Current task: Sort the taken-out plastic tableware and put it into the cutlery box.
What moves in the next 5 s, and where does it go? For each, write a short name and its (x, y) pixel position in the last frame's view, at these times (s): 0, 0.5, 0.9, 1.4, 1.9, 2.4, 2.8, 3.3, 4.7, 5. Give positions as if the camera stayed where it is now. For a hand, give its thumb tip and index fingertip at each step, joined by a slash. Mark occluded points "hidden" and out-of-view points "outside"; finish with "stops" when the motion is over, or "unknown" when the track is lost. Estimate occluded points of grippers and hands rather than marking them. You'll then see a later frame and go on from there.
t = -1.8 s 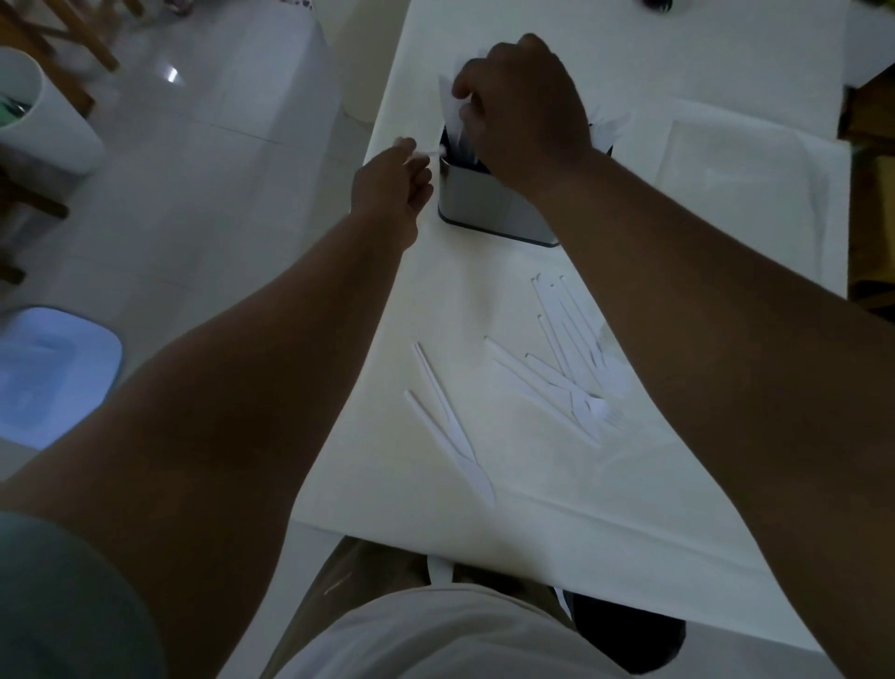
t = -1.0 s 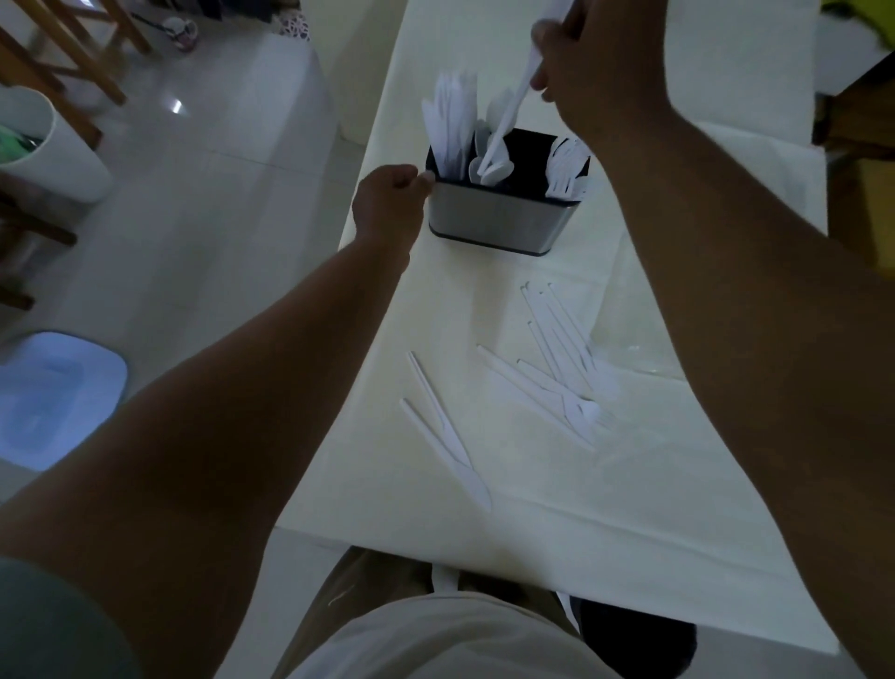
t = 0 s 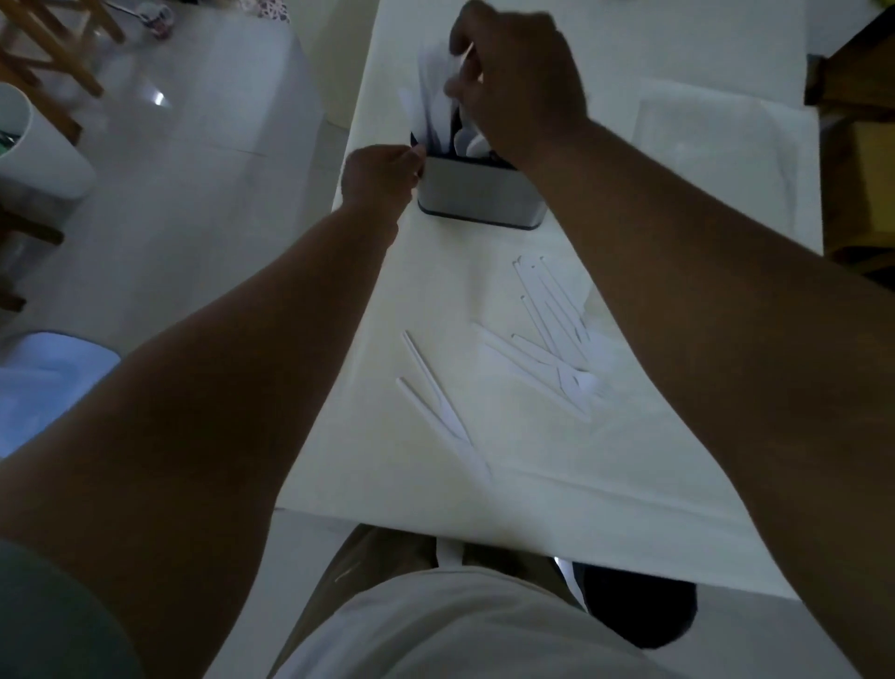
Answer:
white plastic spoon: (467, 70) (484, 86) stops
white plastic fork: (555, 361) (555, 361) (574, 371) (567, 303) (607, 52) (581, 99) (567, 130) stops
bunch of white plastic knives: (445, 417) (445, 417) (445, 417) (445, 417) (445, 417) (445, 417) (445, 417) (445, 417) (451, 409) (478, 388)
pair of white plastic knives: (531, 372) (531, 372) (531, 372) (531, 372) (531, 372) (531, 372) (531, 372) (531, 372) (514, 339) (540, 337)
left hand: (421, 153)/(426, 169) (529, 337)/(530, 322) (547, 350)/(545, 347) (537, 323)/(534, 319) (431, 140)/(431, 177) (428, 145)/(427, 169) (431, 154)/(427, 182) (427, 376)/(444, 371) (444, 411)/(450, 405) (463, 391)/(472, 382)
right hand: (450, 75)/(461, 54) (584, 362)/(584, 356) (587, 378)/(593, 371) (570, 294)/(578, 306) (622, 4)/(630, 13) (591, 110)/(594, 42) (587, 191)/(622, 125) (519, 371)/(527, 357) (525, 388)/(534, 375) (537, 371)/(550, 364)

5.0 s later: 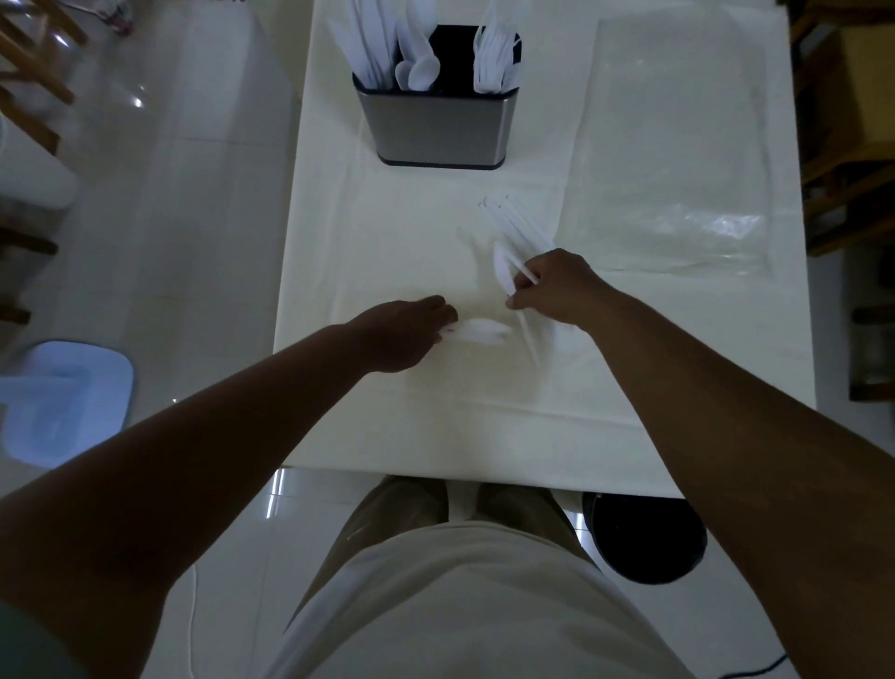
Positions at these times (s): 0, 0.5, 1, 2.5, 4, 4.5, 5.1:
bunch of white plastic knives: (454, 330) (440, 293) (406, 260) (441, 243) (485, 207) (512, 248) (494, 280)
pair of white plastic knives: (517, 280) (492, 265) (457, 303) (464, 231) hidden hidden hidden
white plastic knife: (533, 232) (533, 232) (533, 232) (533, 232) (589, 234) (618, 220) (548, 243)
left hand: (438, 333)/(447, 325) (455, 255)/(465, 284) (437, 261)/(438, 268) (471, 249)/(472, 260) (496, 227)/(488, 232) (501, 272)/(499, 250) (486, 290)/(485, 278)
right hand: (509, 306)/(522, 298) (474, 276)/(469, 268) (472, 301)/(452, 279) (489, 294)/(463, 291) (586, 229)/(584, 231) (607, 227)/(611, 211) (572, 248)/(543, 247)

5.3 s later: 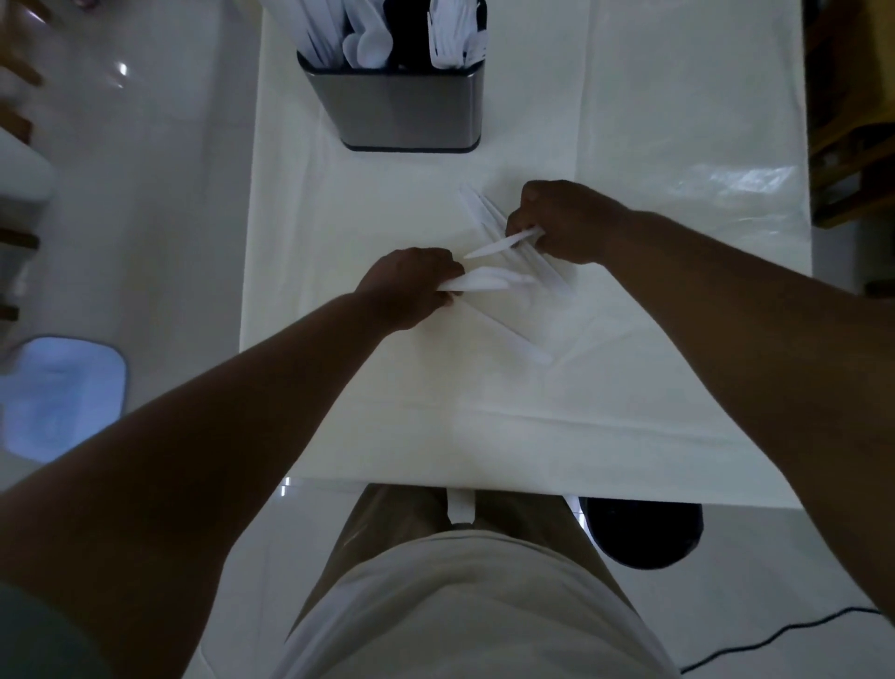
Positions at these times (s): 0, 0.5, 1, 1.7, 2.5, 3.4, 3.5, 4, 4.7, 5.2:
bunch of white plastic knives: (459, 284) (436, 332) (425, 326) (431, 289) (486, 250) (411, 261) (412, 260) (435, 263) (449, 271) (447, 220)
white plastic knife: (515, 239) (531, 267) (532, 292) (512, 213) (579, 223) (416, 243) (416, 242) hidden hidden hidden
few white plastic knives: (513, 248) (513, 248) (513, 248) (490, 246) (590, 222) (355, 272) (351, 271) hidden hidden hidden
left hand: (449, 299)/(454, 283) (423, 344)/(428, 327) (420, 334)/(411, 316) (416, 286)/(434, 278) (464, 253)/(469, 239) (446, 278)/(444, 274) (449, 292)/(439, 280) (473, 293)/(455, 298) (490, 303)/(474, 303) (477, 284)/(449, 285)
right hand: (546, 243)/(519, 241) (553, 260)/(547, 252) (548, 319)/(579, 312) (494, 260)/(518, 252) (572, 212)/(560, 229) (420, 269)/(430, 260) (416, 270)/(429, 268) (425, 184)/(419, 168) (441, 235)/(456, 229) (424, 205)/(440, 216)

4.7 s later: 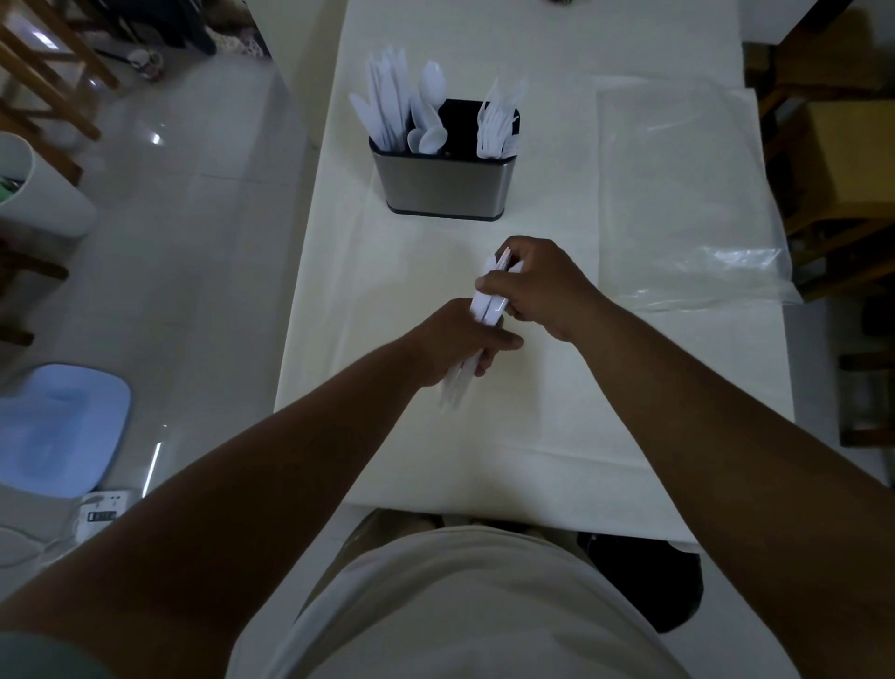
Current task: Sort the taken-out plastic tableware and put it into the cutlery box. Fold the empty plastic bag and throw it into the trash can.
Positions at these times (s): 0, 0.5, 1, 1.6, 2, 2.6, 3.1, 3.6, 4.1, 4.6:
bunch of white plastic knives: (481, 315) (482, 273) (521, 194) (440, 28) (394, 82) (376, 93) (381, 109) stops
clear plastic bag: (688, 196) (688, 196) (688, 196) (688, 196) (688, 196) (688, 196) (688, 196) (688, 196) (688, 196) (667, 224)
left hand: (517, 342)/(503, 342) (505, 327)/(481, 327) (483, 266)/(469, 268) (388, 144)/(387, 151) (384, 147)/(389, 149) (384, 146)/(388, 149) (381, 151)/(378, 153) (538, 240)/(510, 183) (655, 205)/(636, 164) (601, 210)/(616, 189)
right hand: (480, 284)/(492, 280) (469, 259)/(478, 269) (492, 204)/(505, 209) outside/(440, 5) (356, 95)/(393, 74) (355, 115)/(367, 16) (362, 135)/(375, 48) (600, 247)/(646, 200) (750, 194)/(788, 171) (751, 222)/(744, 210)

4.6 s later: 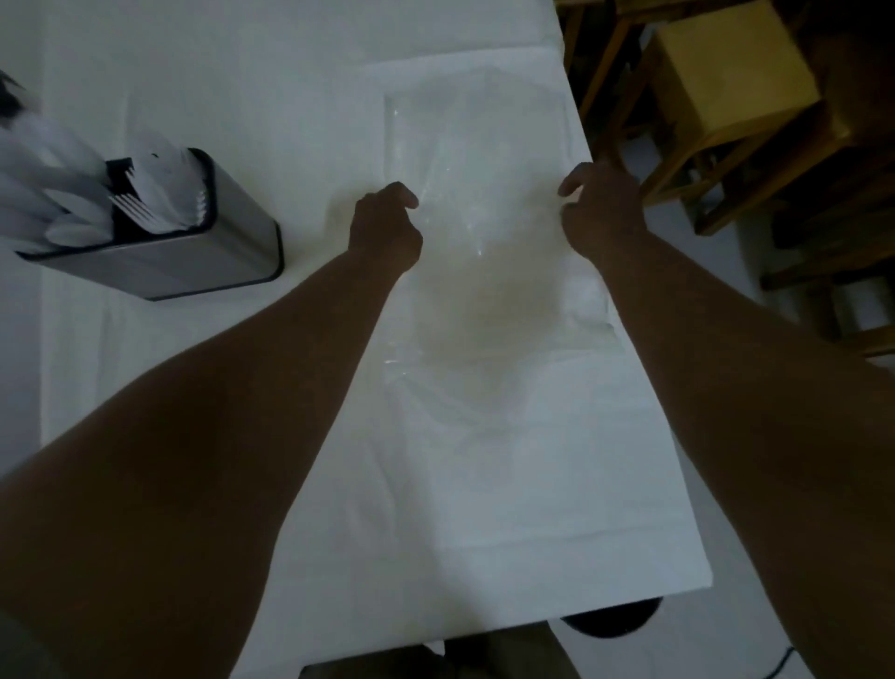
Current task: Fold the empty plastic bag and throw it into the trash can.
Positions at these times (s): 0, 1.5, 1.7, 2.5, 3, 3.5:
clear plastic bag: (492, 224) (411, 446) (408, 462) (410, 458) (497, 524) outside
left hand: (397, 234)/(412, 204) (325, 434)/(304, 392) (350, 472)/(326, 399) (329, 466)/(324, 411) (412, 514)/(427, 442) outside/(680, 676)
right hand: (569, 207)/(561, 194) (471, 432)/(496, 392) (440, 501)/(470, 415) (483, 483)/(504, 433) (560, 603)/(587, 552) outside

